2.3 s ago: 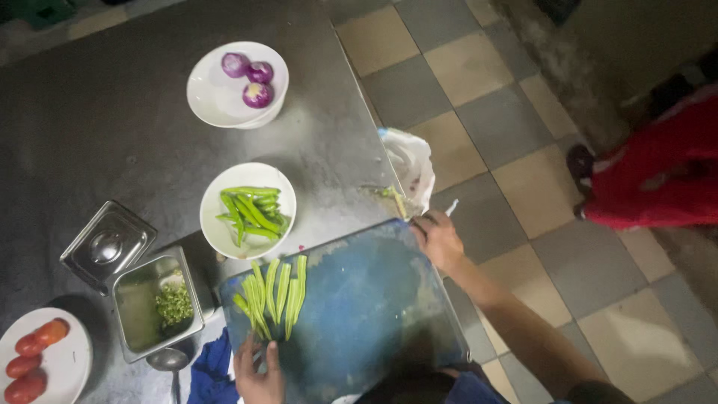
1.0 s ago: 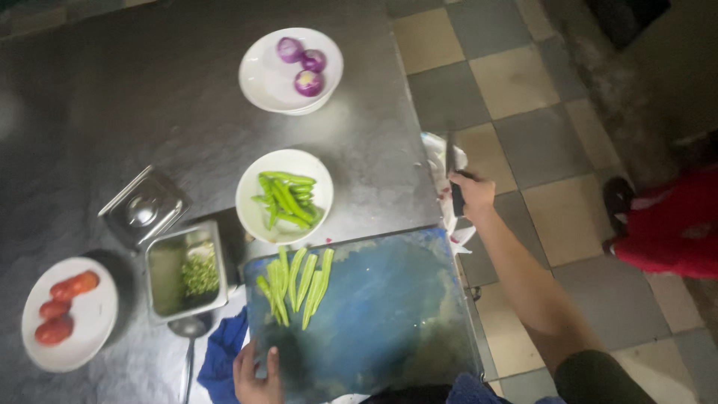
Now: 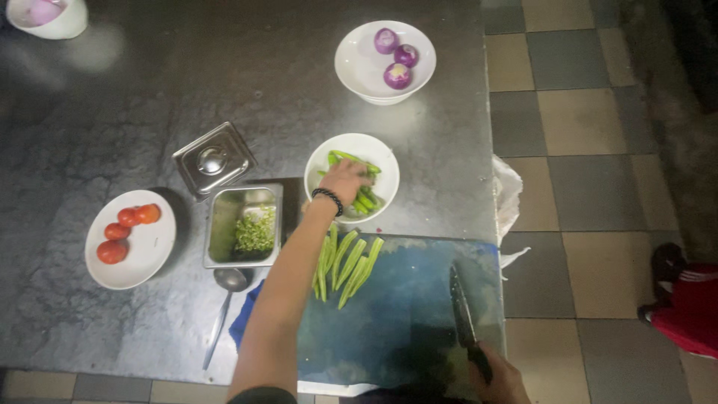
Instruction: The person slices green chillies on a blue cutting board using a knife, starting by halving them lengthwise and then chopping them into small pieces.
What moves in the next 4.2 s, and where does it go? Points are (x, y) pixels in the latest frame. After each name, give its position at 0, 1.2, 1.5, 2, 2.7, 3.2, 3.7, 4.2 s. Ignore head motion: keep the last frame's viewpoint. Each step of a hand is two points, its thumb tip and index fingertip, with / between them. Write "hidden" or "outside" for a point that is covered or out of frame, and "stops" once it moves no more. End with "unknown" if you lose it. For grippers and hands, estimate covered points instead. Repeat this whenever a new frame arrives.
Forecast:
kitchen knife: (466, 320) (456, 323) (446, 311) (468, 326) (459, 325) (457, 330) (456, 329) (453, 342)
green chilli: hidden (412, 310) (414, 312) (430, 335) (430, 341) stops
left hand: (357, 185)/(371, 184) (433, 317)/(439, 309) (432, 318)/(438, 309) (432, 327)/(434, 315) (432, 328)/(432, 320) (432, 330)/(432, 322) (435, 351)/(432, 334) (433, 354)/(431, 337)
right hand: (474, 365)/(477, 346) (474, 358)/(475, 346) (469, 354)/(467, 342) (479, 343)/(474, 355) (467, 339)/(462, 349) (466, 345)/(462, 355) (468, 345)/(467, 354) (467, 357)/(467, 368)

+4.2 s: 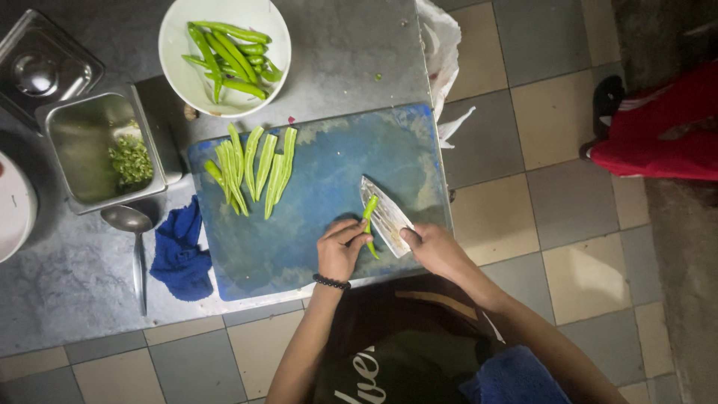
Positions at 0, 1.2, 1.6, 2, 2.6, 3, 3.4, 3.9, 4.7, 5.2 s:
kitchen knife: (389, 220) (381, 229) (383, 219) (409, 202) (422, 187) (426, 186) (427, 181) (417, 178) (416, 175) (419, 170)
green chilli: (368, 224) (370, 229) (367, 234) (351, 228) (357, 170) (392, 136) (387, 139) (380, 141) (378, 146) (375, 139)
left hand: (370, 237)/(364, 222) (374, 244)/(371, 235) (367, 250)/(368, 240) (357, 244)/(341, 238) (352, 195)/(351, 183) (378, 153)/(382, 149) (370, 157)/(375, 146) (362, 157)/(369, 149) (356, 164)/(368, 152) (357, 157)/(361, 147)
right hand: (403, 231)/(406, 239) (393, 255)/(404, 257) (394, 246)/(407, 251) (418, 230)/(417, 236) (434, 214)/(437, 193) (456, 205)/(440, 184) (455, 197)/(441, 176) (442, 192)/(430, 174) stops

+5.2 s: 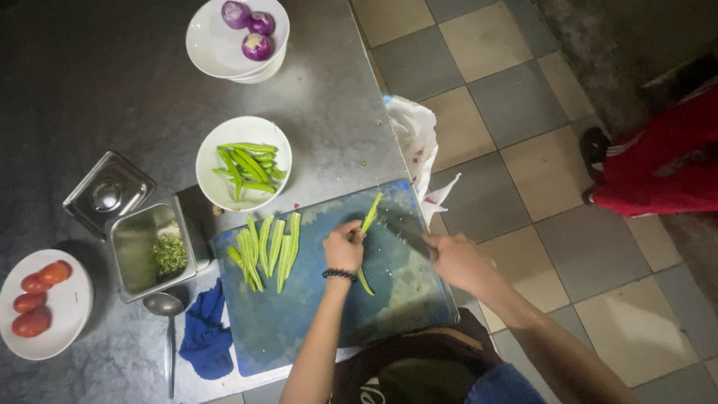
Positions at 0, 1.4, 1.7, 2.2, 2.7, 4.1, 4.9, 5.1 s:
kitchen knife: (409, 237) (403, 242) (405, 245) (407, 245) (414, 267) (414, 264) (407, 262) (408, 263)
green chilli: (370, 215) (368, 225) (368, 227) (368, 228) (311, 262) stops
green chilli half: (365, 282) (365, 282) (365, 282) (365, 282) (365, 282) (375, 243) (374, 242) (366, 245)
left hand: (358, 232)/(360, 223) (370, 234)/(370, 226) (366, 236)/(368, 227) (367, 236)/(365, 231) (365, 278)/(346, 264) (367, 242)/(374, 237) (368, 242)/(372, 240) (354, 248)/(356, 241)
right hand: (432, 252)/(421, 238) (430, 257)/(418, 247) (427, 257)/(420, 244) (428, 257)/(418, 243) (433, 302)/(423, 272) (443, 286)/(427, 271) (431, 285)/(429, 283) (436, 282)/(422, 273)

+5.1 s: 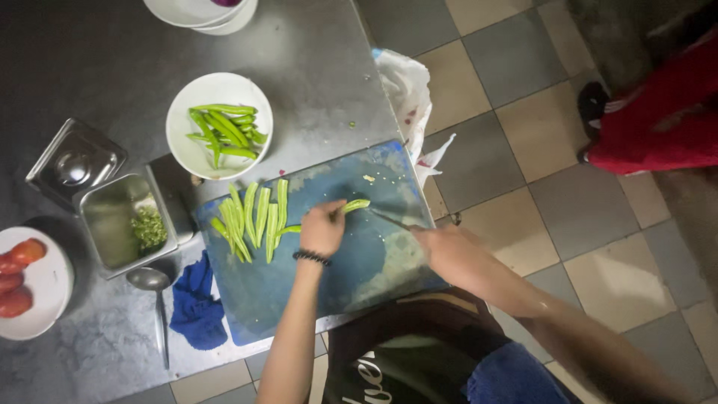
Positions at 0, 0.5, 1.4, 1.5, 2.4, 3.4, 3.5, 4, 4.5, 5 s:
kitchen knife: (398, 223) (394, 232) (392, 235) (394, 233) (397, 235) (356, 243) (360, 225) (393, 103) (407, 105) (412, 191)
green chilli half: (353, 206) (359, 202) (357, 203) (361, 204) (340, 220) (284, 217) stops
left hand: (342, 209)/(344, 203) (347, 226)/(345, 213) (349, 230)/(351, 217) (349, 229)/(353, 217) (323, 248)/(326, 235) (271, 248)/(243, 233) (268, 259)/(238, 245) (281, 291)/(234, 284) (252, 238)/(243, 240) (227, 125)/(211, 118)
right hand: (427, 242)/(413, 233) (418, 248)/(407, 240) (415, 251)/(409, 242) (414, 248)/(407, 237) (419, 253)/(413, 238) (388, 270)/(381, 253) (387, 255)/(382, 236) (422, 136)/(413, 123) (414, 102)/(410, 105) (427, 218)/(425, 213)

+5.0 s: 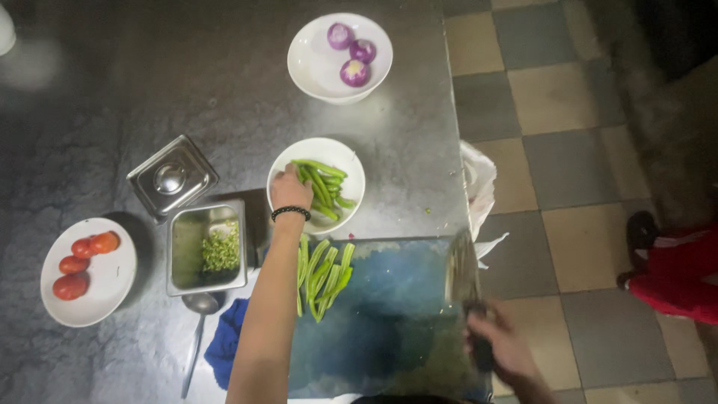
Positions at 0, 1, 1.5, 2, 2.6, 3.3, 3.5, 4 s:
kitchen knife: (464, 286) (438, 333) (457, 318) (438, 321) (434, 315) (433, 311) (432, 312) (425, 326)
green chilli: hidden hidden (340, 194) (409, 317) (404, 322) (401, 328) (400, 326) (398, 333)
left hand: (307, 180)/(295, 171) (301, 182)/(296, 181) (342, 216)/(339, 212) (398, 326)/(399, 317) stops
right hand: (477, 318)/(474, 311) (454, 379)/(453, 359) (465, 365)/(466, 349) (454, 358)/(456, 352) (447, 352)/(451, 345) (441, 336)/(440, 339) (441, 338)/(438, 340) (436, 353)/(433, 343)

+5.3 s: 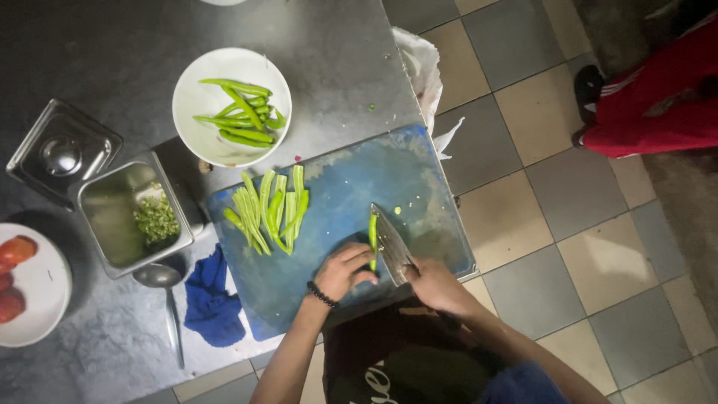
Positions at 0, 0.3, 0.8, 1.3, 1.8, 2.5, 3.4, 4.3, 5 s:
kitchen knife: (393, 247) (385, 245) (381, 247) (392, 225) (420, 183) (408, 237) (438, 205) (449, 196) (450, 195)
green chilli: (372, 240) (366, 239) (367, 236) (362, 241) (360, 237) (368, 218) (385, 170) (391, 181) (392, 182)
green chilli half: hidden hidden hidden (354, 239) (356, 240) (374, 205) stops
left hand: (376, 280)/(373, 258) (368, 274)/(367, 244) (362, 265)/(365, 246) (363, 273)/(356, 245) (366, 248)/(355, 242) (363, 228)/(362, 222) (387, 195)/(381, 177) (392, 204)/(389, 186) (390, 205)/(388, 189)
right hand: (405, 269)/(405, 271) (391, 273)/(397, 276) (382, 281)/(391, 287) (402, 257)/(406, 255) (442, 198)/(443, 192) (429, 249)/(426, 252) (454, 238)/(445, 214) (459, 223)/(450, 206) (466, 221)/(453, 204)

